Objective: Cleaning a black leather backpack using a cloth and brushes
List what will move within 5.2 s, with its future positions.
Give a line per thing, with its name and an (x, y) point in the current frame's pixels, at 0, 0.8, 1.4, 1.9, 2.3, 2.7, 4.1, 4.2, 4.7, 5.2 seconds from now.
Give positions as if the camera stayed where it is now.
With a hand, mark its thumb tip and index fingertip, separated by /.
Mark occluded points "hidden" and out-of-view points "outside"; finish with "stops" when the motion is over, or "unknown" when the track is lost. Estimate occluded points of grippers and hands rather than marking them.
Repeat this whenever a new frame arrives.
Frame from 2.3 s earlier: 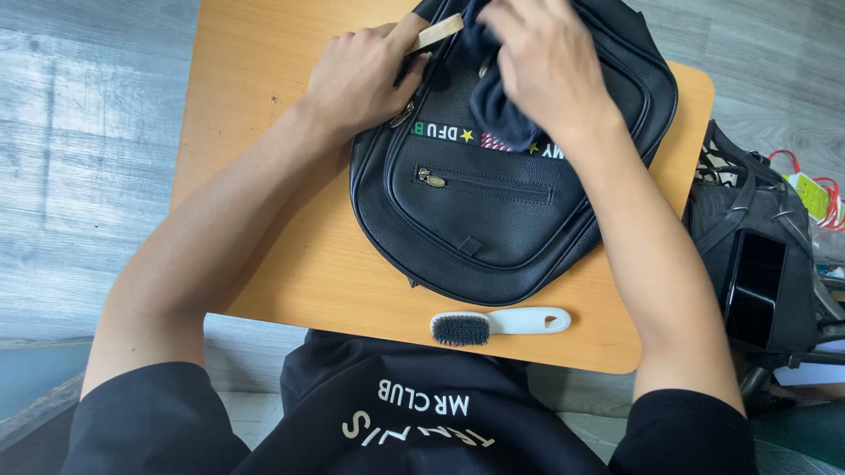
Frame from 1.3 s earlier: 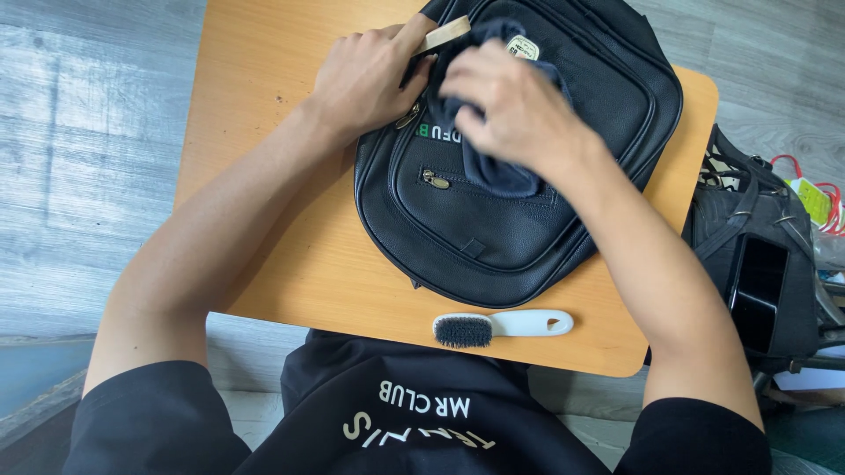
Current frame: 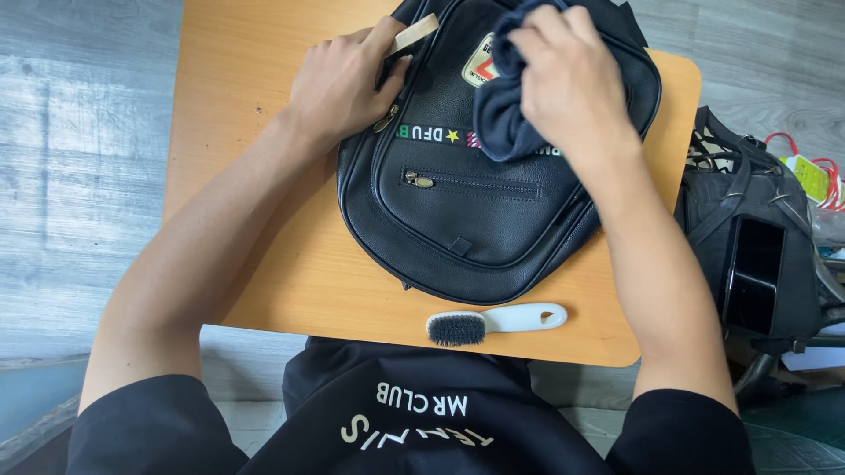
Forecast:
dark blue cloth: (512, 95) (532, 109) (474, 92) (493, 95) (491, 87) (490, 90) (563, 129) (556, 123) (539, 193) (528, 191)
right hand: (534, 61)/(512, 38) (555, 82)/(535, 57) (476, 36)/(469, 26) (490, 43)/(478, 16) (480, 60)/(460, 43) (517, 48)/(496, 15) (602, 99)/(595, 76) (586, 98)/(581, 64) (572, 169)/(535, 156) (552, 153)/(505, 152)

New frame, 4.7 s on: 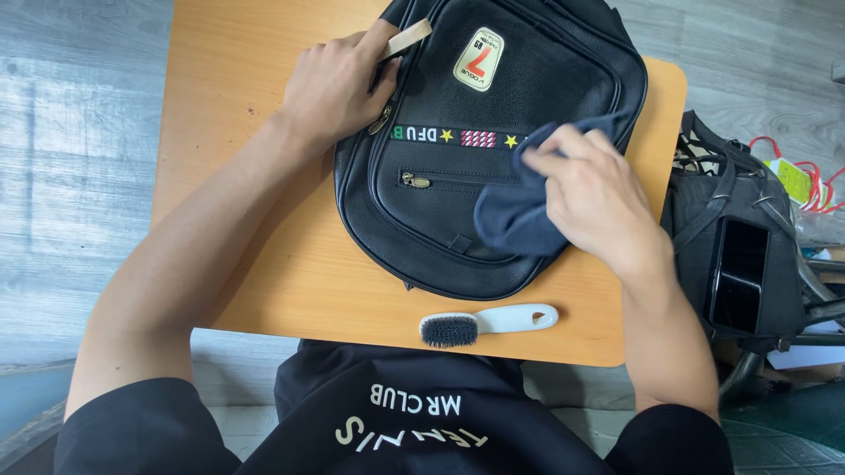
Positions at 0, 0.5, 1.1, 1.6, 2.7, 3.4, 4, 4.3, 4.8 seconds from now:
dark blue cloth: (528, 198) (516, 196) (647, 171) (659, 161) stops
wooden-handled brush: (383, 51) (388, 54) (376, 25) (496, 170) (473, 95) (467, 62) (534, 68) (556, 82) (534, 128)
left hand: (392, 66)/(387, 47) (395, 69)/(393, 50) (388, 44)/(379, 35) (496, 208)/(484, 166) (395, 63)/(421, 28) (418, 85)/(423, 24) stops
right hand: (560, 175)/(524, 162) (539, 159)/(494, 158) (644, 175)/(648, 141) (521, 194)/(517, 159) (475, 116)/(476, 73) (482, 72)/(485, 24) (534, 95)/(541, 45) (552, 107)/(566, 62) (536, 147)/(538, 110)

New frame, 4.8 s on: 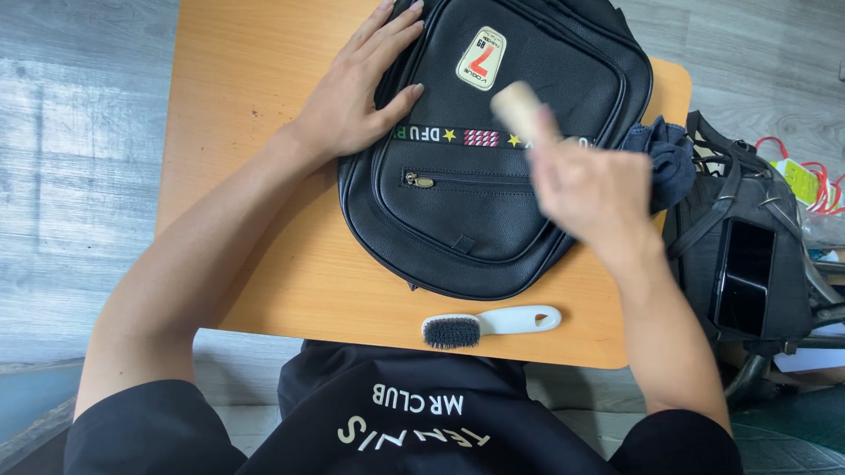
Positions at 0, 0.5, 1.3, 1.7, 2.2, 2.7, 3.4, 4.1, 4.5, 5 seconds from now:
wooden-handled brush: (535, 129) (543, 161) (569, 110) (544, 64) (475, 58) (456, 118) (538, 121) (564, 139) (602, 73) (516, 18)
left hand: (419, 89)/(425, 27) (419, 87)/(422, 23) (418, 88)/(424, 23) (416, 89)/(422, 26) (416, 90)/(422, 26) (398, 65)/(420, 25) (406, 68)/(423, 26) (419, 82)/(424, 23) stops
right hand: (537, 148)/(539, 111) (553, 183)/(543, 144) (573, 127)/(570, 92) (549, 83)/(547, 43) (485, 75)/(471, 37) (464, 138)/(452, 94) (540, 138)/(547, 104) (566, 158)/(560, 123) (595, 96)/(610, 55) (518, 41)/outside

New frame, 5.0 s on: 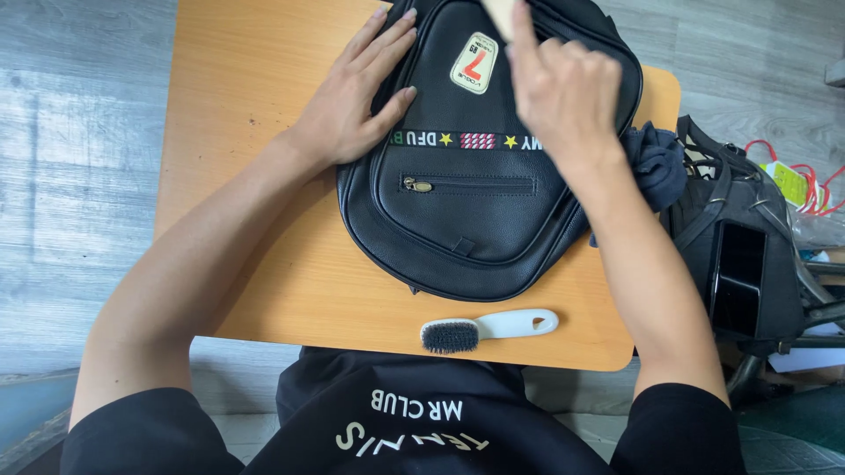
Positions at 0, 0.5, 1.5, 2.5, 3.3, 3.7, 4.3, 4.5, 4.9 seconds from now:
dark blue cloth: (656, 165) (656, 165) (656, 165) (603, 107) (450, 81) (454, 72) (493, 109) (448, 151) (452, 175)
wooden-handled brush: (510, 26) (475, 71) (457, 182) (277, 100) (242, 97) stops
left hand: (413, 91)/(417, 32) (393, 71)/(415, 35) (457, 153)/(451, 150) (318, 108)/(254, 107) (428, 167)/(399, 49) (430, 169)/(402, 48) (431, 172)/(403, 47) (432, 172)/(404, 48) (428, 177)/(403, 47)
right hand: (512, 49)/(522, 4) (483, 99)/(478, 50) (474, 217)/(485, 163) (611, 114)/(606, 92) (468, 62)/(428, 49) (470, 17)/(433, 8) (497, 83)/(473, 61) (445, 132)/(417, 123) (441, 146)/(414, 134)

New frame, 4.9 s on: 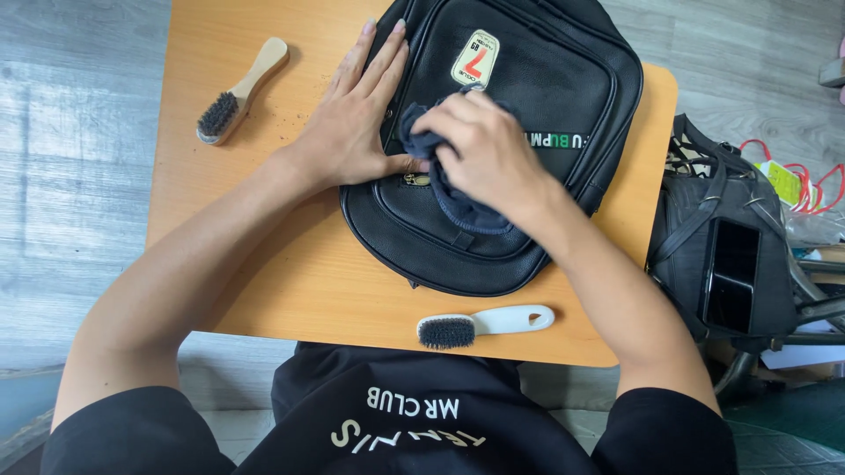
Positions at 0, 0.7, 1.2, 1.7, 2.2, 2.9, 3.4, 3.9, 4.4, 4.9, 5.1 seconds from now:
dark blue cloth: (456, 172) (580, 138) (567, 120) (505, 100) (458, 77) (456, 82) (476, 73) (556, 132) (520, 102) (549, 124) (534, 117)
right hand: (445, 142)/(418, 130) (607, 105)/(588, 84) (582, 85)/(563, 65) (527, 69)/(503, 38) (456, 47)/(436, 21) (476, 85)/(430, 67) (503, 39)/(461, 21) (594, 100)/(564, 76) (552, 73)/(523, 45) (579, 91)/(555, 64) (556, 84)/(527, 58)

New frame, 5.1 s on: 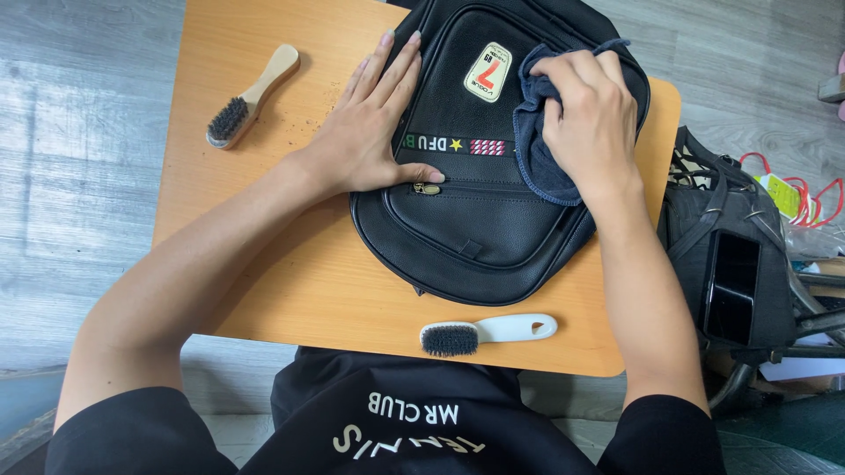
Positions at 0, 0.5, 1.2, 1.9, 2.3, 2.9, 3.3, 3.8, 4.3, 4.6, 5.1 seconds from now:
dark blue cloth: (541, 129) (533, 146) (465, 127) (507, 178) (592, 172) (501, 69) (590, 158) (630, 179) (648, 186) (666, 178) (666, 178)
wooden-handled brush: (252, 96) (252, 96) (252, 96) (252, 96) (252, 96) (252, 96) (252, 96) (260, 82) (269, 93) (399, 121) (561, 135)
left hand: (443, 184)/(422, 54) (444, 185)/(424, 53) (444, 181)/(424, 53) (442, 180)/(423, 53) (441, 180)/(422, 52) (442, 179)/(423, 53) (442, 180)/(420, 51) (299, 126)/(241, 71) (268, 115)/(247, 101) (380, 137)/(398, 117) (434, 120)/(445, 72)
right hand: (564, 97)/(536, 72) (549, 115)/(527, 91) (473, 84)/(443, 68) (520, 152)/(480, 137) (607, 143)/(576, 130) (508, 48)/(473, 27) (623, 127)/(588, 99) (629, 173)/(654, 133) (636, 158)/(656, 137) (532, 217)/(559, 166) (568, 153)/(571, 133)

